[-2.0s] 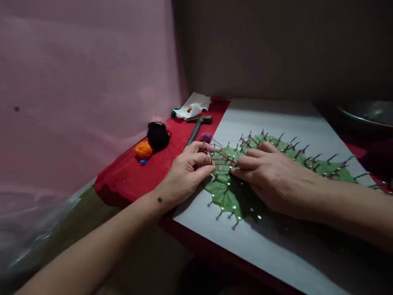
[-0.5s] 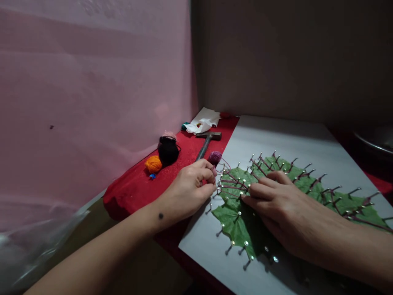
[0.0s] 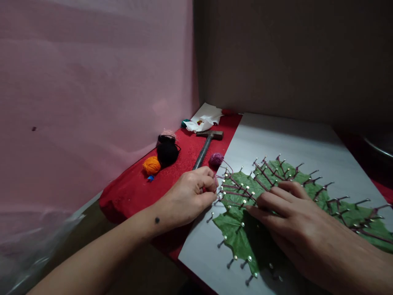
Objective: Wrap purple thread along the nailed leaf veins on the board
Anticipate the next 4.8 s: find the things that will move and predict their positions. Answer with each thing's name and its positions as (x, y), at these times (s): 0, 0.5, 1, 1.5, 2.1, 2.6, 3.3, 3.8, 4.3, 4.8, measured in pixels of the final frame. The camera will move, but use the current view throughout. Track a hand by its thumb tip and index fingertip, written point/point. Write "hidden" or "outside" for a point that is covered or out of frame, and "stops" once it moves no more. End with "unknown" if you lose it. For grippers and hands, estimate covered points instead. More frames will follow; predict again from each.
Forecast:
purple thread strand: (224, 187) (224, 185) (228, 187) (235, 191) (228, 183) (232, 194) (225, 191) (226, 187) (233, 188) (229, 190)
left hand: (214, 194)/(210, 203) (217, 189)/(215, 198) (217, 187)/(216, 195) (228, 203)/(229, 211) (221, 198)/(226, 209) (225, 194)/(226, 204) (213, 185)/(209, 194) (216, 182)/(212, 191) (228, 195)/(227, 208) (221, 193)/(223, 201)
right hand: (266, 219)/(260, 230) (253, 219)/(234, 210) (249, 218)/(239, 218) (253, 213)/(243, 217) (242, 199)/(232, 201) (249, 201)/(240, 206) (246, 205)/(243, 214) (244, 203)/(243, 213) (244, 203)/(240, 212) (245, 203)/(244, 213)

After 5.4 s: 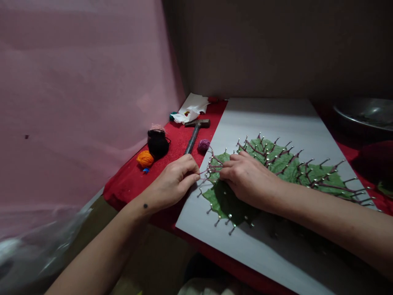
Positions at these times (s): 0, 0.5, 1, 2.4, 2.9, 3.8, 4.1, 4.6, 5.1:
purple thread strand: (208, 171) (216, 168) (213, 171) (223, 179) (218, 179) (219, 180) stops
left hand: (201, 174)/(198, 182) (209, 166)/(207, 176) (211, 177)/(210, 186) (213, 178)/(215, 185) (200, 177)/(207, 179) (208, 182)/(202, 182) (206, 184)/(208, 184) (198, 180)/(211, 180) (199, 181)/(213, 184)
right hand: (228, 178)/(229, 187) (228, 178)/(227, 187) (225, 175)/(213, 173) (254, 180)/(245, 193) (255, 182)/(245, 191) (257, 184)/(246, 193) (257, 186)/(253, 196) (258, 186)/(255, 196) (258, 186)/(256, 195)

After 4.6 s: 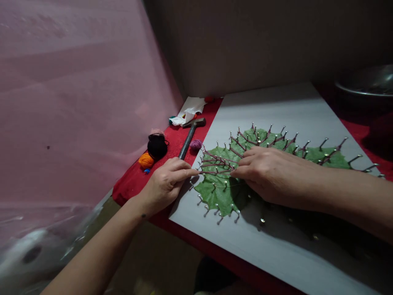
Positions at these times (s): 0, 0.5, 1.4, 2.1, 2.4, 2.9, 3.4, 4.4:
purple thread strand: (209, 173) (210, 172) (210, 168) (222, 168) (222, 168) (225, 169) (224, 169) (226, 161)
left hand: (188, 174)/(201, 174) (189, 175)/(203, 178) (194, 169)/(204, 165) (216, 170)/(217, 172) stops
right hand: (247, 176)/(245, 186) (247, 176)/(247, 185) (247, 172)/(239, 182) (242, 168)/(246, 182) (242, 167)/(239, 179) (239, 171)/(240, 181) (242, 172)/(244, 185) (238, 161)/(240, 168)

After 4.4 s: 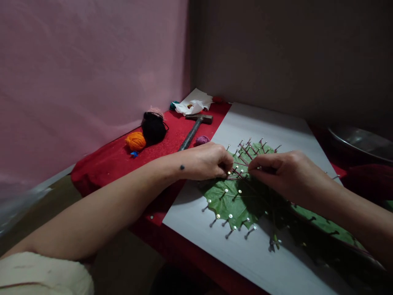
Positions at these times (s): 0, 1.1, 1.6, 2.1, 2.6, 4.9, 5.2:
purple thread strand: (240, 168) (240, 169) (241, 175) (240, 173) (239, 174) (231, 176) (232, 177)
right hand: (255, 171)/(253, 179) (251, 171)/(249, 177) (254, 179)/(249, 184) (255, 173)/(251, 177) (252, 172)/(248, 178) (246, 179)/(238, 185) (247, 184)/(237, 190)

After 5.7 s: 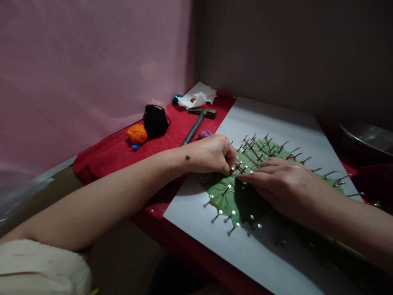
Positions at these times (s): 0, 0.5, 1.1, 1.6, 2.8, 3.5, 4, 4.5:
purple thread strand: (237, 172) (242, 174) (248, 172) (249, 168) (235, 165) (239, 166) (258, 177) (258, 181)
left hand: (225, 172)/(231, 175) (224, 171)/(231, 174) (225, 169)/(232, 175) (227, 169)/(232, 176) (204, 137)/(208, 140) (220, 131)/(229, 132) (251, 166)/(250, 171) (248, 180)/(242, 184)
right hand: (254, 179)/(248, 190) (265, 179)/(253, 189) (272, 172)/(263, 179) (270, 167)/(264, 175) (280, 190)/(266, 190) (283, 187)/(263, 188) (281, 190)/(267, 196) (284, 192)/(273, 201)

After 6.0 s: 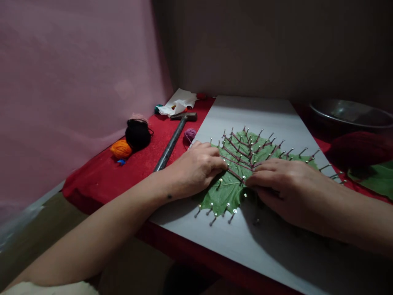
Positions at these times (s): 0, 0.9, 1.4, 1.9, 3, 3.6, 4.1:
purple thread strand: (235, 175) (235, 172) (237, 174) (238, 175) (242, 174) (238, 171) (247, 170)
left hand: (224, 170)/(227, 173) (223, 169)/(227, 173) (223, 169)/(227, 173) (223, 169)/(231, 173) (216, 170)/(241, 179) (219, 173)/(232, 184) (219, 172)/(242, 178)
right hand: (256, 184)/(250, 192) (246, 170)/(245, 177) (253, 173)/(247, 181) unknown

